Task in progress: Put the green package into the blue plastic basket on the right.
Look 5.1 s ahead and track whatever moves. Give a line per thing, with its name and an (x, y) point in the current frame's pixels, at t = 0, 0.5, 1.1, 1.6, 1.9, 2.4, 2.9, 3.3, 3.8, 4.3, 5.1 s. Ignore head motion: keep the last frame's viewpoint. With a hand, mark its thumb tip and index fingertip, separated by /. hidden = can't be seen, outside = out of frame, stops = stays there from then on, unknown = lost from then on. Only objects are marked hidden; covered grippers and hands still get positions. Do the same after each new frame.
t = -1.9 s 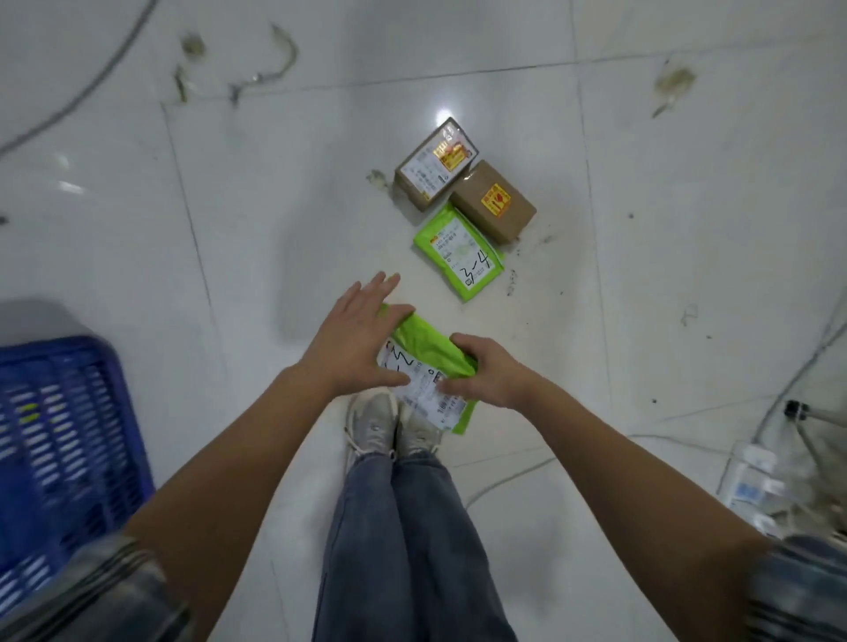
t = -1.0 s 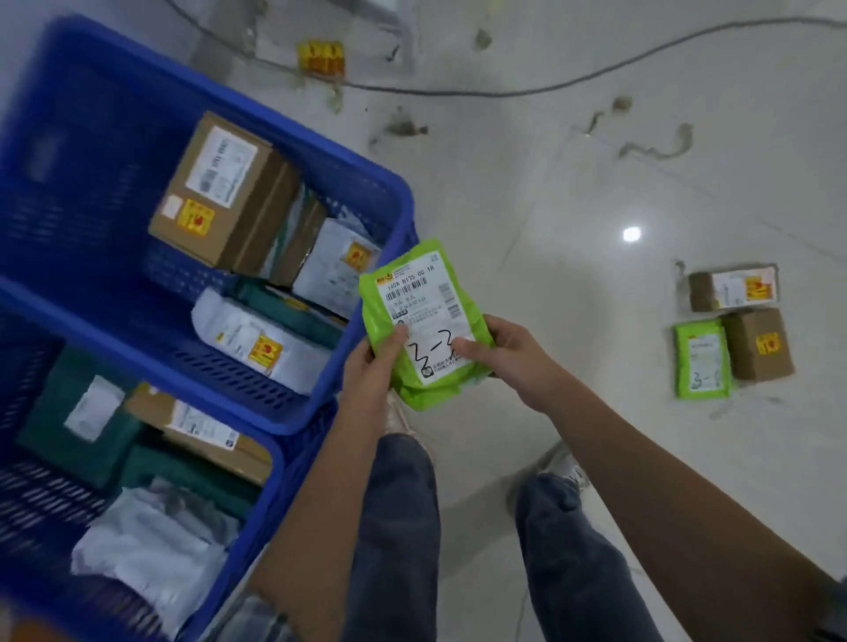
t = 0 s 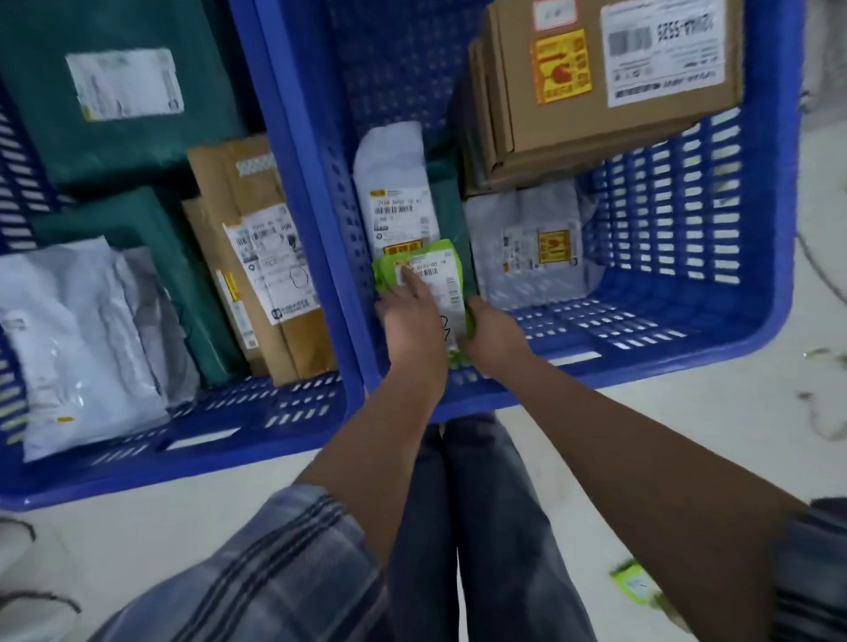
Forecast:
green package marked 3-3: (426, 299) (434, 296) (444, 315) stops
green package marked 3-4: (638, 582) (638, 582) (638, 582) (638, 582) (638, 582) (661, 576) (657, 576) outside outside (684, 529) (452, 287)
left hand: (420, 317)/(405, 257) (418, 318)/(405, 278) (641, 404)/(627, 389) (687, 616)/(667, 589) outside (656, 590)/(637, 560) (661, 589)/(652, 573) outside outside (634, 509)/(626, 480) (413, 293)/(391, 263)
right hand: (459, 330)/(463, 308) (495, 324)/(502, 313) (700, 559)/(702, 565) outside outside (666, 625)/(657, 615) (667, 612)/(658, 613) outside outside (682, 539)/(703, 531) (474, 287)/(477, 273)

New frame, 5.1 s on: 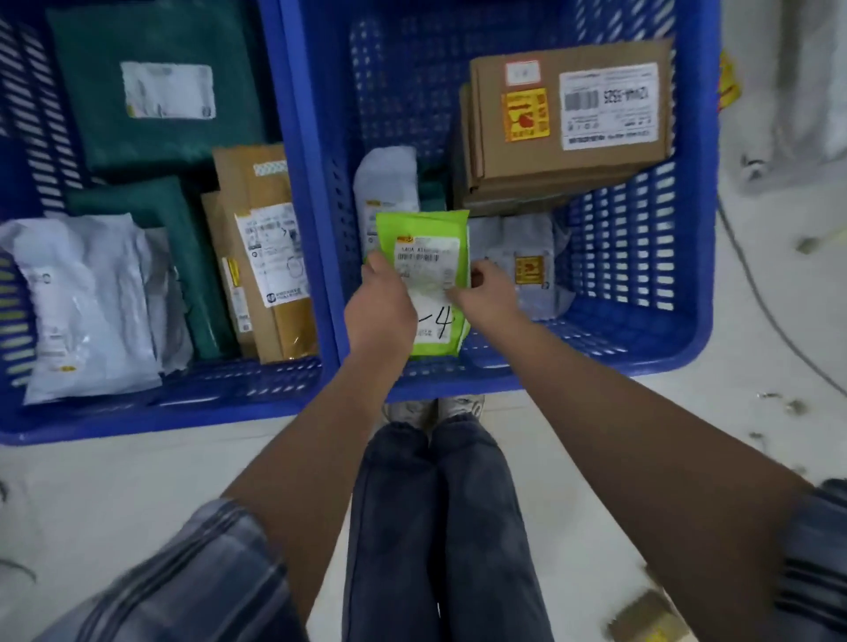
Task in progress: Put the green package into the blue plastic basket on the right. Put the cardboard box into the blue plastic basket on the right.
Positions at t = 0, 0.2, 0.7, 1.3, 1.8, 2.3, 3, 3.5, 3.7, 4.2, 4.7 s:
green package marked 3-4: (423, 282) (408, 226) (393, 217) stops
small cardboard box with red-bordered sticker: (684, 589) (684, 589) (684, 589) (684, 589) (684, 589) (684, 589) (689, 595) (684, 581) (728, 599) outside (723, 555)
left hand: (392, 287)/(376, 260) (376, 243)/(356, 171) (389, 250)/(371, 211) (560, 390)/(539, 379) (642, 507)/(644, 482) outside/(743, 624) (704, 616)/(703, 617) (717, 605)/(696, 572) (781, 614)/(759, 585) outside (779, 598)/(740, 545)
right hand: (446, 289)/(450, 278) (431, 240)/(446, 209) (427, 248)/(433, 213) (694, 471)/(686, 457) outside outside outside (735, 630)/(729, 637) outside outside (810, 619)/(771, 592)

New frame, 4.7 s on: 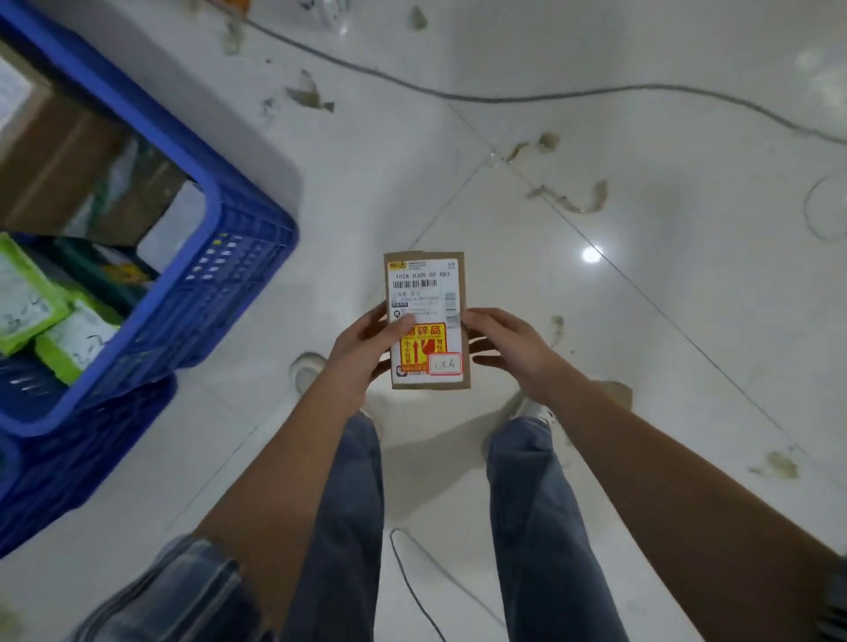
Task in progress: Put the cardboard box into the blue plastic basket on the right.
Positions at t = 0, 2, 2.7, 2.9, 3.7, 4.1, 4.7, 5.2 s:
small cardboard box with red-bordered sticker: (427, 320) (175, 268) stops
small cardboard box marked 4-3: (613, 396) (613, 396) (613, 396) (613, 396) (613, 396) (612, 424) (677, 435) (670, 383)
left hand: (413, 321)/(402, 304) (163, 287)/(182, 294) (240, 175)/(251, 172) (386, 269)/(402, 274) (620, 409)/(606, 387) (620, 407)/(607, 392) (716, 392)/(689, 387) (719, 371)/(655, 349)
right hand: (459, 315)/(456, 318) (183, 266)/(197, 270) (409, 187)/(387, 171) (495, 304)/(482, 294) (638, 479)/(626, 485) (635, 453)/(613, 446) (689, 460)/(694, 453) (723, 418)/(691, 405)

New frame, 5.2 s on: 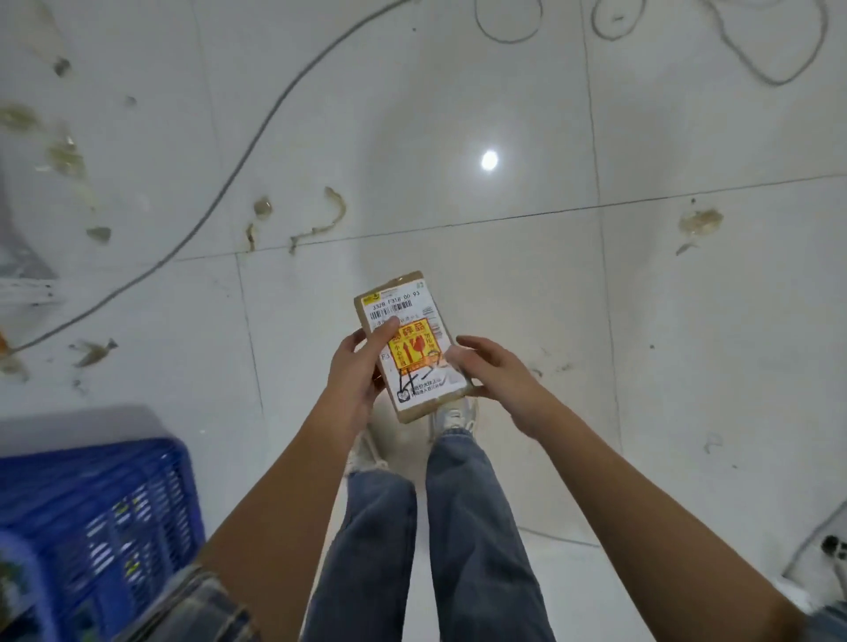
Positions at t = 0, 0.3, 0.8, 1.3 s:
small cardboard box marked 4-3: (413, 345) (328, 369) (13, 534) outside
left hand: (406, 321)/(387, 326) (303, 367)/(315, 368) outside outside
right hand: (449, 348)/(450, 340) (346, 389)/(351, 364) outside/(21, 513) outside

